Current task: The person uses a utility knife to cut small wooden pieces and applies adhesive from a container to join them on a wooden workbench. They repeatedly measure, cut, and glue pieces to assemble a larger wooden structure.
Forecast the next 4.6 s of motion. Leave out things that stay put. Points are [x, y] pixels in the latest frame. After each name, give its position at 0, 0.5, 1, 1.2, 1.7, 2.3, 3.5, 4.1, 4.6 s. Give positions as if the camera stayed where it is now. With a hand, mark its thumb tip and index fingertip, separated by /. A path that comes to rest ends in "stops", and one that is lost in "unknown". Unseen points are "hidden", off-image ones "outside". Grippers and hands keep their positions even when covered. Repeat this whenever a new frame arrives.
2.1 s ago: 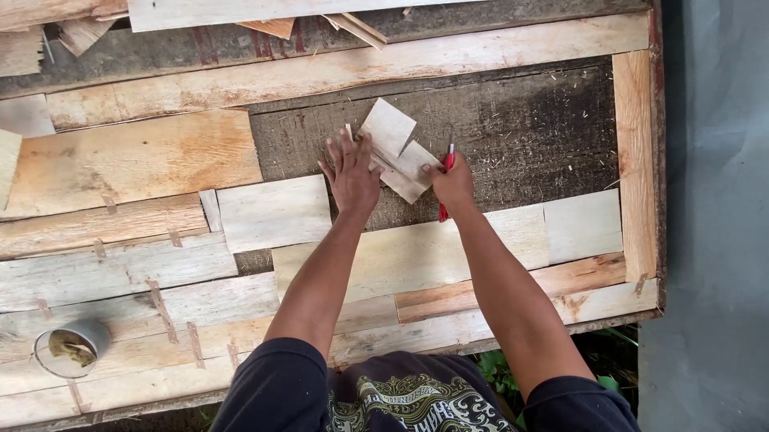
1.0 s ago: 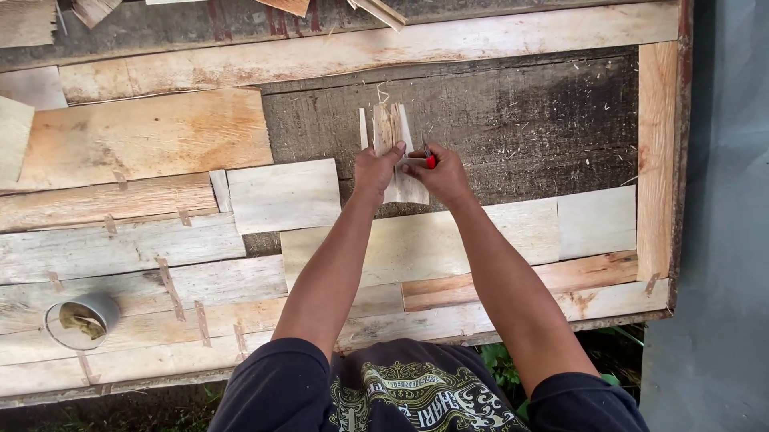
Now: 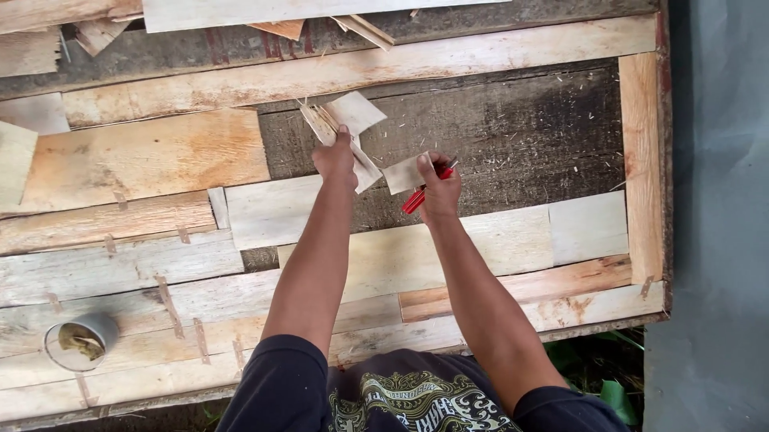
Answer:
red utility knife: [429, 187] [459, 202] [382, 262] [332, 290] [296, 295] [287, 301] [280, 305] stops
L-shaped veneer scrap: [345, 132] [404, 142] [399, 154] stops
small rectangular veneer piece: [406, 174] [452, 180] [349, 245] [292, 278] [257, 279] [253, 280] [268, 271] [274, 267] [275, 265]
left hand: [344, 130]/[334, 143] [384, 131]/[397, 137] [329, 247]/[328, 243] [273, 281]/[272, 278] [237, 288]/[239, 282] [239, 290]/[241, 282] [266, 286]/[263, 266] [271, 284]/[271, 264] [271, 282]/[273, 262]
right hand: [420, 156]/[430, 159] [479, 164]/[477, 171] [363, 239]/[374, 234] [309, 285]/[313, 265] [274, 288]/[278, 280] [269, 291]/[273, 283] [266, 290]/[271, 296] [262, 283]/[276, 291] [271, 282]/[282, 291]

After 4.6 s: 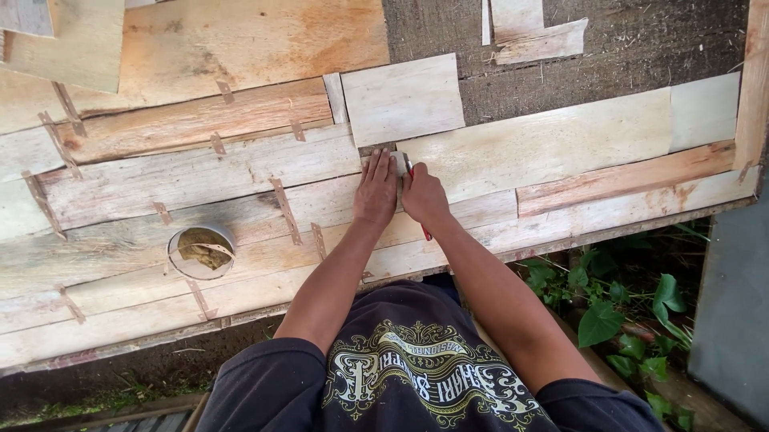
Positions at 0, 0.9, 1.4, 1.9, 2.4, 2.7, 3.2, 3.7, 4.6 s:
red utility knife: [416, 192] [408, 192] [399, 168] [410, 211] [427, 218] [455, 204] [520, 98] [561, 34] [513, 50]
L-shaped veneer scrap: [530, 30] [530, 30] [530, 30] [530, 30] [530, 30] [530, 30] [530, 30] outside outside
small rectangular veneer piece: [395, 162] [391, 162] [391, 163] [392, 164] [394, 163] [400, 162] [475, 92] [501, 54] [499, 45]
left hand: [390, 181]/[393, 158] [384, 181]/[390, 159] [383, 179]/[391, 159] [383, 178]/[390, 158] [384, 178]/[392, 156] [397, 175]/[400, 153] [470, 113]/[475, 88] [493, 73]/[500, 51] [494, 55]/[501, 38]
right hand: [408, 174]/[413, 184] [401, 179]/[406, 179] [402, 182]/[404, 182] [404, 196]/[407, 197] [418, 197]/[419, 205] [443, 182]/[443, 193] [517, 101]/[518, 94] [559, 42]/[563, 6] [516, 57]/[521, 60]

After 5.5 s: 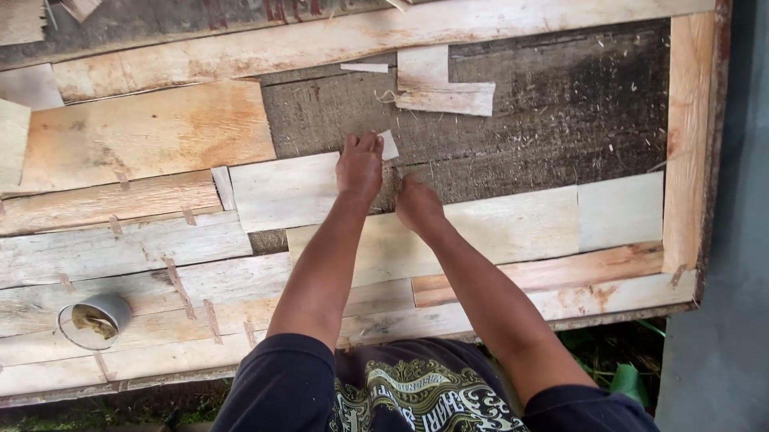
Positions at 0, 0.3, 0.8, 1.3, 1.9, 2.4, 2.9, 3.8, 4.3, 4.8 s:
red utility knife: [400, 182] [396, 159] [387, 153] [393, 166] [393, 152] [394, 164] [402, 195] [386, 149] stops
right hand: [403, 194]/[407, 191] [398, 165]/[401, 167] [388, 164]/[398, 163] [392, 176]/[400, 171] [391, 159]/[401, 161] [386, 158]/[394, 159] [387, 176]/[395, 179] [391, 156]/[396, 156] stops

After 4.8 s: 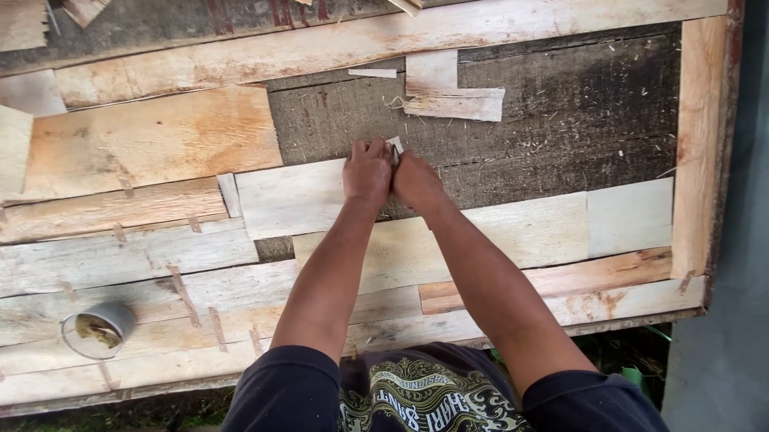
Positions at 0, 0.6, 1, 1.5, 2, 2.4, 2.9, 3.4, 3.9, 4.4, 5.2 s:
red utility knife: [398, 160] [404, 185] [403, 175] [394, 156] [411, 195] [407, 189] [417, 166] [431, 158] [424, 179] [426, 176] [332, 239]
small rectangular veneer piece: [392, 148] [392, 151] [389, 149] [389, 148] [392, 151] [392, 154] [375, 162] [384, 157] [392, 160] [390, 161] [302, 249]
short veneer sliver: hidden hidden hidden hidden hidden hidden [401, 153] [413, 142] stops
left hand: [387, 162]/[389, 148] [385, 168]/[386, 147] [384, 165]/[389, 148] [387, 157]/[391, 148] [386, 162]/[389, 150] [383, 167]/[388, 147] [347, 144]/[353, 127] [382, 173]/[377, 142] [381, 162]/[381, 157] [387, 178]/[370, 162] [299, 259]/[298, 256]
right hand: [402, 166]/[404, 165] [401, 195]/[409, 192] [398, 165]/[404, 159] [400, 163]/[403, 158] [398, 182]/[405, 181] [405, 198]/[410, 196] [404, 171]/[414, 172] [418, 161]/[427, 163] [412, 172]/[411, 168] [409, 167]/[415, 163] [318, 248]/[317, 238]

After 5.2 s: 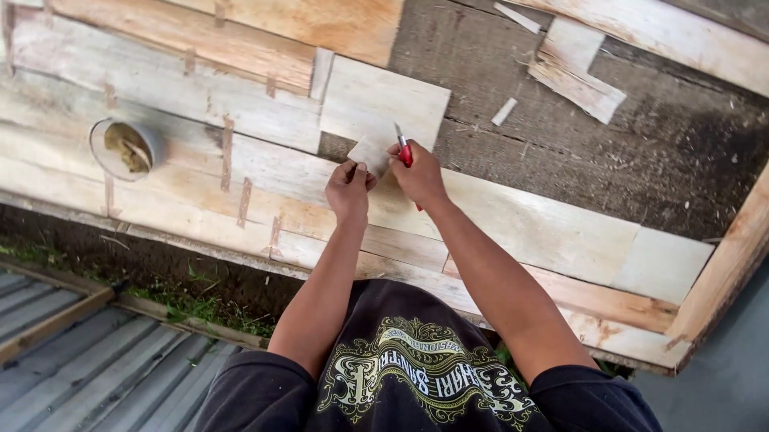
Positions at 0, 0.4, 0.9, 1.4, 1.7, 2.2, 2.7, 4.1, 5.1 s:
red utility knife: [406, 157] [370, 146] [363, 137] [356, 138] [355, 135] [365, 132] [364, 151] [362, 173] [363, 172]
small rectangular veneer piece: [370, 156] [341, 154] [334, 150] stops
left hand: [361, 164]/[358, 163] [330, 165]/[332, 167] [323, 162]/[325, 163] [324, 162]/[326, 162] [326, 162]/[327, 161] [330, 163]/[324, 148] [335, 166]/[329, 143] [336, 169]/[335, 143] [328, 168]/[318, 154]
right hand: [390, 160]/[391, 151] [362, 155]/[363, 149] [357, 144]/[356, 141] [353, 146]/[355, 140] [353, 143]/[354, 139] [360, 140]/[359, 132] [361, 157]/[360, 147] [360, 170]/[351, 153] [362, 176]/[356, 160]

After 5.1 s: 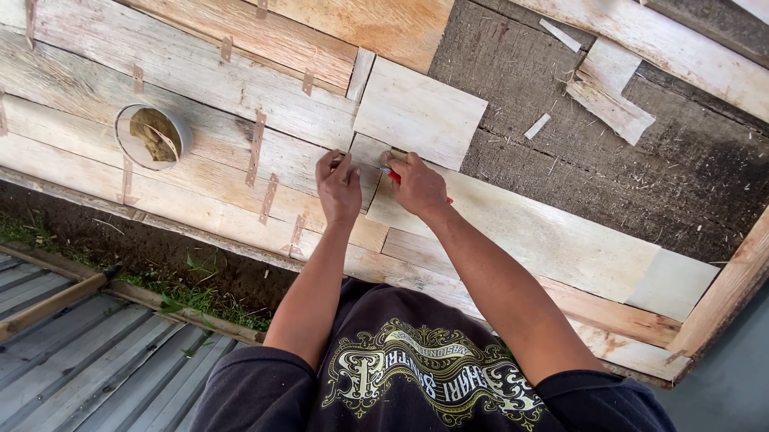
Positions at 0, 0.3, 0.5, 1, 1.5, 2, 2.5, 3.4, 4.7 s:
red utility knife: [395, 176] [395, 177] [395, 176] [395, 176] [376, 171] [373, 169] [370, 170] [374, 171] [389, 179]
left hand: [358, 170]/[350, 156] [356, 172]/[350, 155] [353, 173]/[350, 156] [350, 165]/[352, 145] [355, 170]/[363, 143] [353, 170]/[361, 142] [355, 170]/[363, 142] [355, 174]/[348, 147] [357, 174]/[347, 153]

